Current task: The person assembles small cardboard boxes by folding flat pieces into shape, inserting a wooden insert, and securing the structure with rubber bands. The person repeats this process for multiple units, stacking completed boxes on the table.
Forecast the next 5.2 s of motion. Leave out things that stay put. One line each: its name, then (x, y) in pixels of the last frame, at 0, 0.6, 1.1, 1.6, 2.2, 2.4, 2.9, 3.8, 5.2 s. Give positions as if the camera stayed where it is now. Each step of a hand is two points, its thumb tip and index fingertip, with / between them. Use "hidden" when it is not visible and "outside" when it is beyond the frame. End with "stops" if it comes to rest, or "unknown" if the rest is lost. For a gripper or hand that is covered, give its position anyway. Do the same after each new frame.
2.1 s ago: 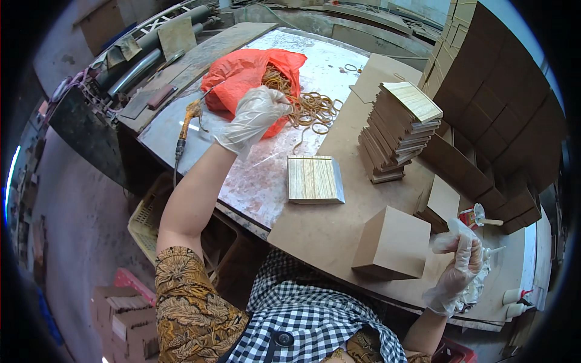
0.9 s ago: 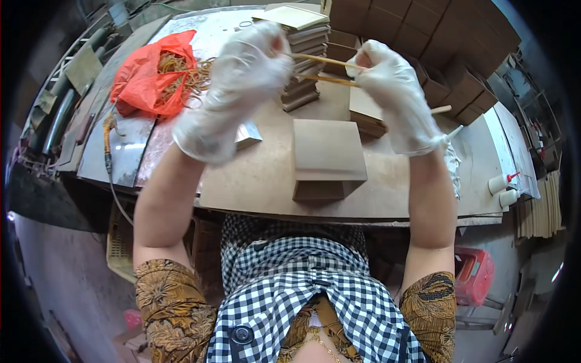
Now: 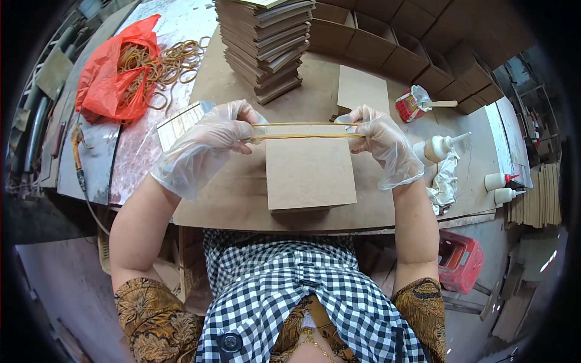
small brown open box: (310, 171) (308, 184) (309, 188) (311, 198) (305, 194) (305, 212) (303, 213) (302, 200) (296, 153)
tan rubber band: (305, 132) (306, 156) (307, 161) (308, 173) (304, 188) (304, 186) (303, 177) (296, 161) hidden
left hand: (259, 134)/(253, 127) (269, 145)/(271, 140) (263, 149)/(275, 155) (263, 158)/(274, 145) (262, 179)/(252, 140) (263, 181)/(249, 155) (268, 174)/(260, 148) (265, 186)/(255, 142) (250, 139)/(251, 96)
right hand: (350, 132)/(347, 121) (331, 152)/(326, 135) (323, 153)/(321, 154) (327, 159)/(324, 152) (346, 191)/(352, 135) (342, 194)/(350, 153) (348, 181)/(345, 143) (339, 188)/(335, 135) (322, 149)/(341, 97)

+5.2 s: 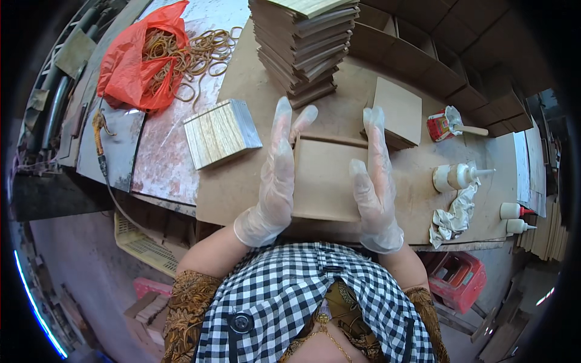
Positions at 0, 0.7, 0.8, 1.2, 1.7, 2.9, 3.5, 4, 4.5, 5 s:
small brown open box: (327, 177) (335, 173) (333, 171) (330, 170) (331, 170) (328, 162) (325, 171) (325, 178) (330, 180) (330, 180)
left hand: (282, 156)/(286, 105) (306, 124)/(313, 127) (305, 123)/(312, 126) (311, 195)/(300, 122) (302, 197)/(286, 122) (269, 155)/(278, 172) (292, 127)/(302, 116) (290, 130)/(302, 121) (261, 117)/(299, 120) (293, 122)/(303, 116)
right hand: (352, 171)/(378, 117) (370, 132)/(356, 129) (370, 130)/(356, 128) (364, 202)/(382, 138) (362, 206)/(379, 142) (385, 168)/(368, 173) (360, 141)/(354, 119) (356, 148)/(360, 119) (362, 133)/(350, 128) (361, 133)/(353, 134)

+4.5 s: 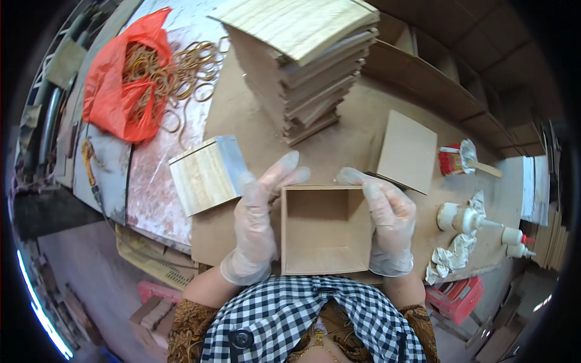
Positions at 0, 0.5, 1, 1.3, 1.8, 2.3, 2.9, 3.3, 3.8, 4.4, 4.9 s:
small brown open box: (326, 230) (326, 229) (327, 205) (324, 211) (329, 210) (328, 211) (328, 210) (329, 215) stops
left hand: (247, 180)/(294, 166) (285, 177)/(298, 166) (245, 205)/(254, 151) (293, 254)/(272, 186) (264, 260)/(262, 180) (296, 268)/(291, 165) (294, 270)/(294, 169) (286, 278)/(276, 172) (158, 127)/(159, 115) (188, 85)/(185, 86) (148, 84)/(156, 88)
right hand: (364, 188)/(351, 178) (362, 188)/(354, 188) (384, 217)/(386, 167) (357, 253)/(373, 196) (366, 252)/(374, 193) (360, 248)/(371, 164) (371, 238)/(371, 160) (420, 252)/(383, 166) (423, 236)/(402, 188) (418, 232)/(407, 205) (419, 225)/(408, 201)

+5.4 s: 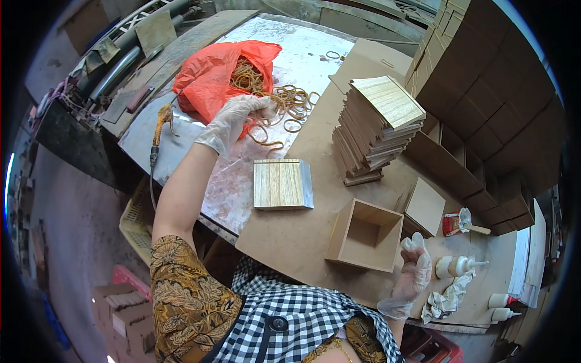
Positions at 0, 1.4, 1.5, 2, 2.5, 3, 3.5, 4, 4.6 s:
tan rubber band: hidden (293, 135) (289, 137) (304, 126) (306, 124) (303, 130) (352, 144) (350, 155) (377, 175)
tan rubber band: hidden (292, 142) (292, 145) (289, 134) (288, 125) (286, 116) (282, 129) (323, 156) (331, 162)
left hand: (267, 100)/(268, 106) (282, 122)/(286, 119) (283, 124)/(287, 118) (270, 116)/(275, 114) (261, 110)/(266, 93) (281, 119)/(293, 115) (287, 127)/(292, 132) (337, 151)/(348, 142) (355, 162)/(361, 157)
right hand: (424, 263)/(419, 248) (291, 140)/(283, 126) (287, 150)/(279, 129) (305, 123)/(304, 125) (310, 123)/(308, 124) (318, 130)/(318, 129) (364, 136)/(359, 134) (345, 158)/(342, 161) (398, 171)/(385, 170)

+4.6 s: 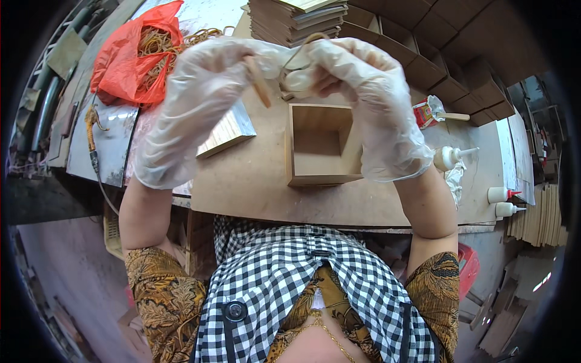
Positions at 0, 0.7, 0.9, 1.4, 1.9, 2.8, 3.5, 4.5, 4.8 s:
tan rubber band: (299, 62) (355, 107) (348, 109) (350, 117) (325, 106) (363, 131) (325, 159) (330, 167) (326, 157)
tan rubber band: (259, 82) (276, 69) (281, 65) (231, 71) (184, 82) stops
left hand: (267, 58)/(276, 53) (216, 54)/(225, 42) (271, 67)/(280, 50) (263, 42)/(273, 44) (334, 98)/(346, 85) (362, 177)/(343, 149) (230, 137)/(230, 76) (270, 157)/(304, 93) (274, 146)/(297, 83)
right hand: (321, 47)/(308, 54) (363, 93)/(353, 94) (354, 95)/(341, 95) (355, 102)/(339, 94) (351, 97)/(331, 91) (362, 118)/(364, 98) (418, 159)/(425, 143) (382, 169)/(384, 129) (370, 160)/(367, 105)

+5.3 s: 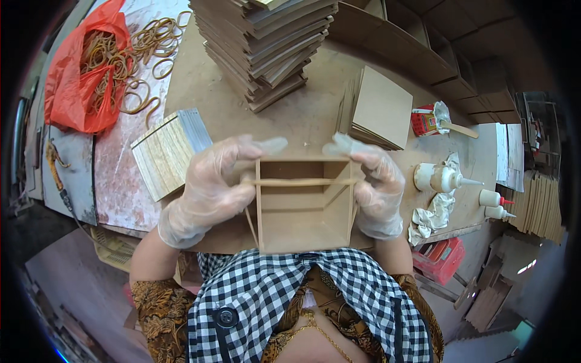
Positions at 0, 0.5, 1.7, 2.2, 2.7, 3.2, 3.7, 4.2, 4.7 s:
small brown open box: (304, 204) (300, 216) (299, 217) (300, 214) (303, 208) (301, 194) (299, 198) (298, 199) (302, 189)
tan rubber band: (303, 182) (301, 175) (308, 169) (301, 170) (306, 166) hidden hidden hidden hidden
left hand: (244, 186)/(264, 157) (241, 188)/(247, 185) (259, 175)/(271, 169) (192, 170)/(228, 116) (264, 170)/(278, 143) (258, 154)/(277, 131) (223, 215)/(238, 147) (250, 210)/(259, 145) (247, 206)/(258, 148)
right hand: (353, 185)/(347, 155) (349, 173)/(346, 173) (331, 208)/(342, 158) (340, 210)/(343, 146) (340, 192)/(348, 134) (355, 188)/(356, 126) (389, 217)/(347, 142) (369, 213)/(347, 152) (362, 207)/(345, 150)

